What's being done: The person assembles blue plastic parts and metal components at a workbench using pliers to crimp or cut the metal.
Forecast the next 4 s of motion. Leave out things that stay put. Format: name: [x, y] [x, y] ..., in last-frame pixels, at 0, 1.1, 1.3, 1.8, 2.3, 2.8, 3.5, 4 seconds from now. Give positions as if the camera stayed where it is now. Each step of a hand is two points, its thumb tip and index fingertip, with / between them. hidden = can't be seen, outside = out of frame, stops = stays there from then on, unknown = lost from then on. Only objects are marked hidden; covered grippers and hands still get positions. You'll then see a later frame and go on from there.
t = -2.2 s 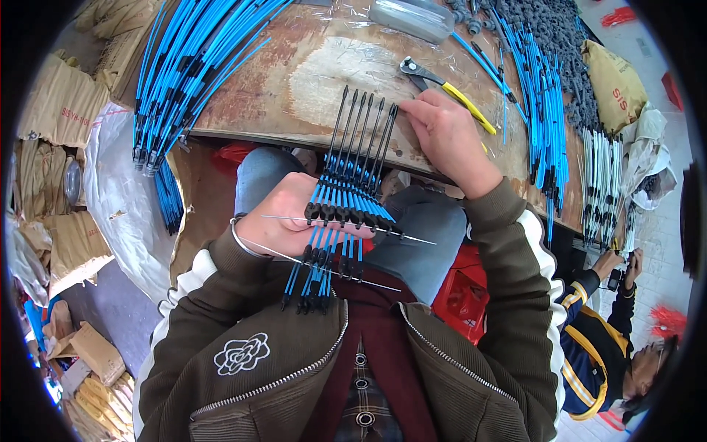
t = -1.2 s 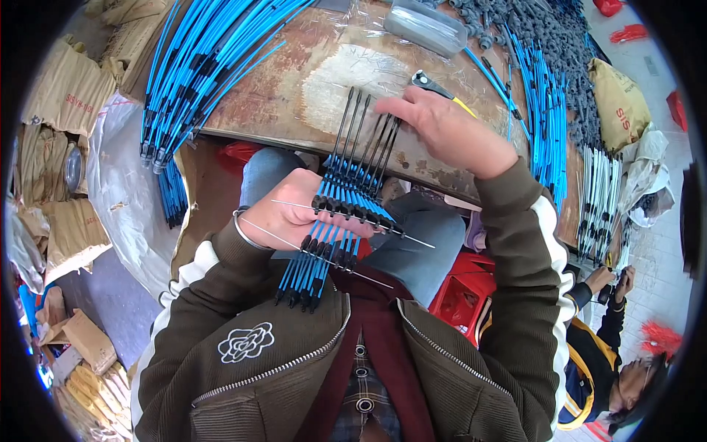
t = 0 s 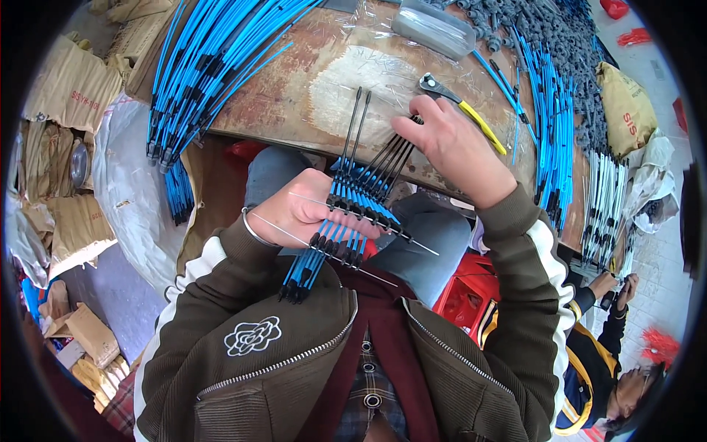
wired bundle of blue and black umbrella ribs: [358, 197] [357, 191] [357, 185] [356, 183] [354, 184] [351, 182] [323, 189] [309, 187]
left hand: [356, 239]/[376, 231] [358, 227]/[375, 226] [354, 223]/[371, 221] [356, 225]/[375, 218] [352, 222]/[368, 214] [350, 220]/[366, 216] [311, 202]/[322, 189] [301, 202]/[295, 201]
right hand: [426, 137]/[404, 124] [420, 132]/[400, 120] [418, 127]/[398, 117] [413, 123]/[397, 114] [411, 121]/[395, 112] [410, 119]/[396, 112] [379, 123]/[372, 118] [362, 125]/[364, 122]

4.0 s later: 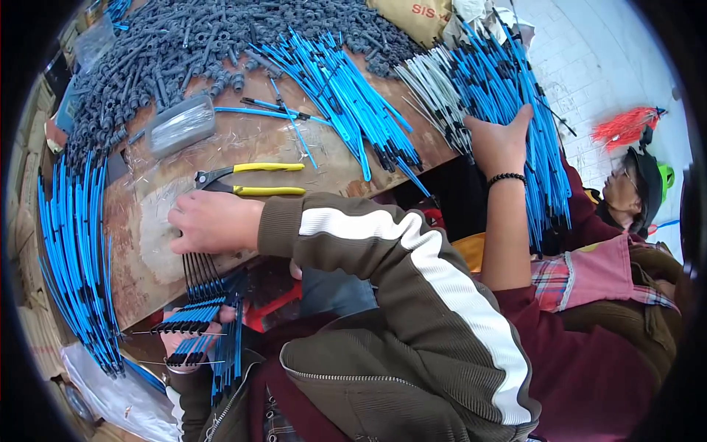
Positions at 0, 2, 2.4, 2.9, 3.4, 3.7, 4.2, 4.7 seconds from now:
wired bundle of blue and black umbrella ribs: [201, 312] [250, 367] [266, 403] [271, 386] [274, 383] [279, 377] [290, 375] [295, 372]
left hand: [207, 324]/[206, 325] [257, 401]/[265, 398] [280, 430]/[287, 428] [295, 415]/[293, 407] [289, 410]/[284, 407] [293, 403]/[286, 403] [301, 402]/[301, 397] [306, 393]/[306, 386]
right hand: [192, 244]/[192, 240] [221, 285]/[200, 291] [232, 343]/[216, 348] [246, 332]/[234, 337] [261, 337]/[248, 341] [266, 337]/[253, 340] [271, 333]/[259, 338] [276, 332]/[264, 337]

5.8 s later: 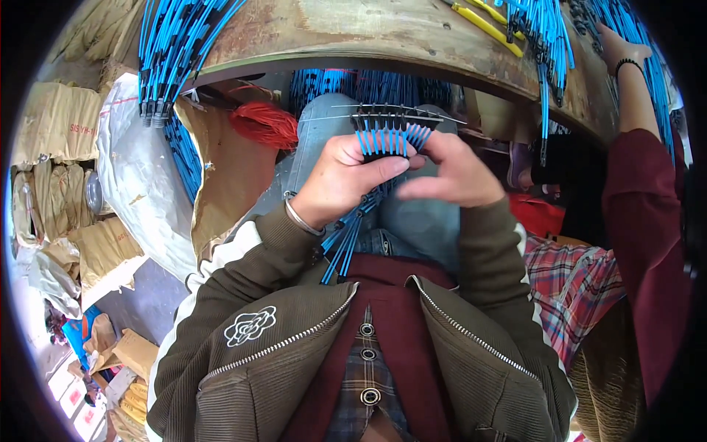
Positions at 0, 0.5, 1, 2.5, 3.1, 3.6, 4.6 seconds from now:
wired bundle of blue and black umbrella ribs: [387, 141] [377, 157] [376, 162] [384, 137] [385, 133] [385, 135] [392, 129]
left hand: [404, 169]/[416, 158] [389, 191]/[399, 166] [355, 187]/[381, 154] outside [530, 11]/outside [535, 11]/[512, 13] outside
right hand: [400, 191]/[388, 144] [362, 170]/[401, 127] [361, 173]/[394, 135] [368, 145]/[391, 123] [373, 137]/[391, 118] [372, 142]/[388, 123] [376, 138]/[395, 119]

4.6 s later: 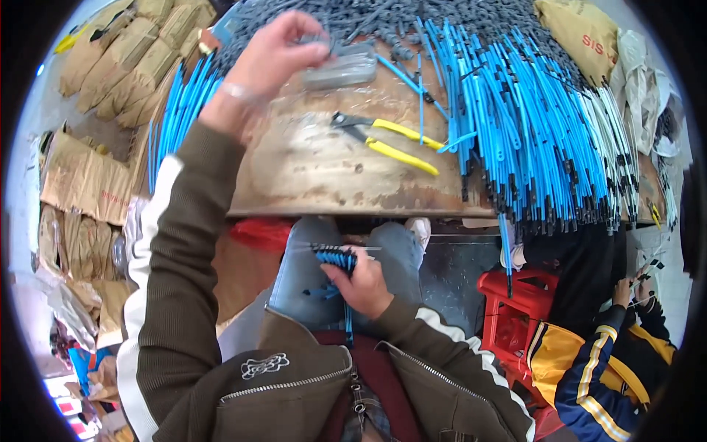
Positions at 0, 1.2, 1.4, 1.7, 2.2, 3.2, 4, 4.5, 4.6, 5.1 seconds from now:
wired bundle of blue and black umbrella ribs: [337, 261] [324, 270] [325, 266] [325, 265] [325, 266] [312, 263] [303, 277] [298, 289] [299, 289] [315, 269]
gray plastic notched hub: [318, 44] [282, 247] [280, 248] [279, 248] [284, 245] [280, 246] [271, 259] [270, 271] [273, 272] [298, 226]
left hand: [325, 52]/[325, 35] [273, 259]/[281, 226] [282, 271]/[280, 232] [292, 270]/[279, 232] [291, 267]/[280, 230] [283, 266]/[275, 236] [274, 279]/[271, 246] [272, 287]/[272, 257] [272, 287]/[275, 258] [290, 254]/[282, 231]
right hand: [324, 269]/[339, 252] [312, 279]/[326, 263] [312, 275]/[327, 260] [311, 275]/[326, 259] [309, 276]/[326, 255] [305, 266]/[317, 247] [298, 275]/[305, 258] [295, 278]/[298, 276] [296, 279]/[296, 274] [309, 256]/[310, 249]

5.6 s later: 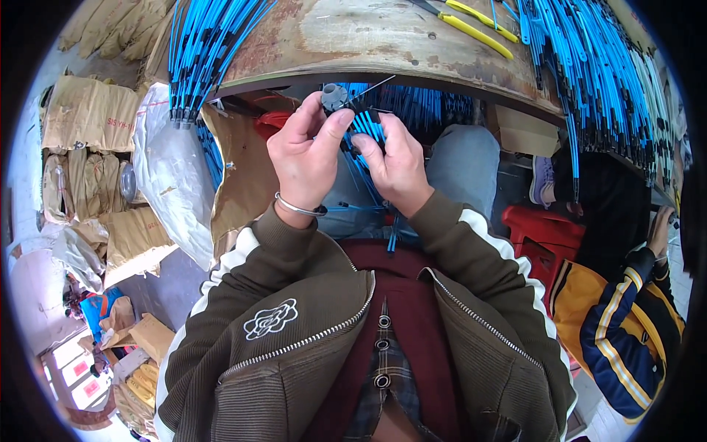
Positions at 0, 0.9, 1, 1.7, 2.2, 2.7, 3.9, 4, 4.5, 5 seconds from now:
wired bundle of blue and black umbrella ribs: [363, 135] [339, 141] [338, 140] [335, 145] [345, 134] [350, 133] [377, 119] [376, 119] [377, 130] [360, 147]
gray plastic notched hub: [335, 97] [308, 99] [307, 98] [307, 118] [312, 106] [320, 109] [342, 79] [342, 80] [363, 82] [341, 94]
yellow-handled pliers: [455, 13] [455, 13] [455, 13] [455, 13] [455, 13] [455, 13] [455, 13] [455, 13] [455, 13] outside
left hand: [343, 114]/[329, 92] [328, 111]/[318, 89] [326, 107]/[318, 87] [322, 136]/[328, 101] [344, 120]/[333, 92] [352, 130]/[347, 93] [369, 86]/[367, 83] [371, 86]/[368, 84] [386, 93]/[384, 81] [370, 105]/[372, 83]
right hand: [356, 133]/[368, 125] [337, 129]/[352, 125] [336, 128]/[348, 118] [343, 142]/[353, 136] [355, 129]/[356, 117] [360, 129]/[357, 121] [390, 107]/[392, 96] [390, 106]/[392, 95] [456, 44]/[458, 25] [459, 31]/outside

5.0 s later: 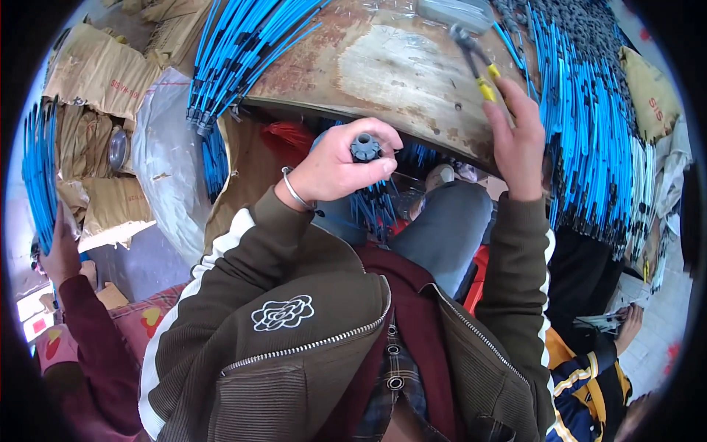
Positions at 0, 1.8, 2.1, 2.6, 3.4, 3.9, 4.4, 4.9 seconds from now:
wired bundle of blue and black umbrella ribs: [372, 201] [367, 255] [356, 250] [347, 249] [360, 227] [362, 229] [356, 223] [353, 204]
gray plastic notched hub: [366, 147] [392, 224] [385, 219] [378, 214] [365, 180] [368, 182] [365, 171] [342, 175]
yellow-handled pliers: [485, 75] [440, 259] [444, 259] [439, 255] [429, 226] [429, 227] [429, 218] [395, 178]
left hand: [389, 165]/[396, 144] [402, 268]/[416, 232] [397, 264]/[411, 227] [387, 256]/[401, 222] [388, 227]/[397, 191] [392, 221]/[397, 194] [393, 207]/[397, 184] [353, 201]/[379, 137]
right hand: [485, 109]/[503, 78] [445, 294]/[427, 259] [457, 304]/[437, 270] [456, 292]/[435, 254] [438, 275]/[428, 216] [442, 250]/[433, 207] [447, 244]/[443, 207] [358, 216]/[375, 183]

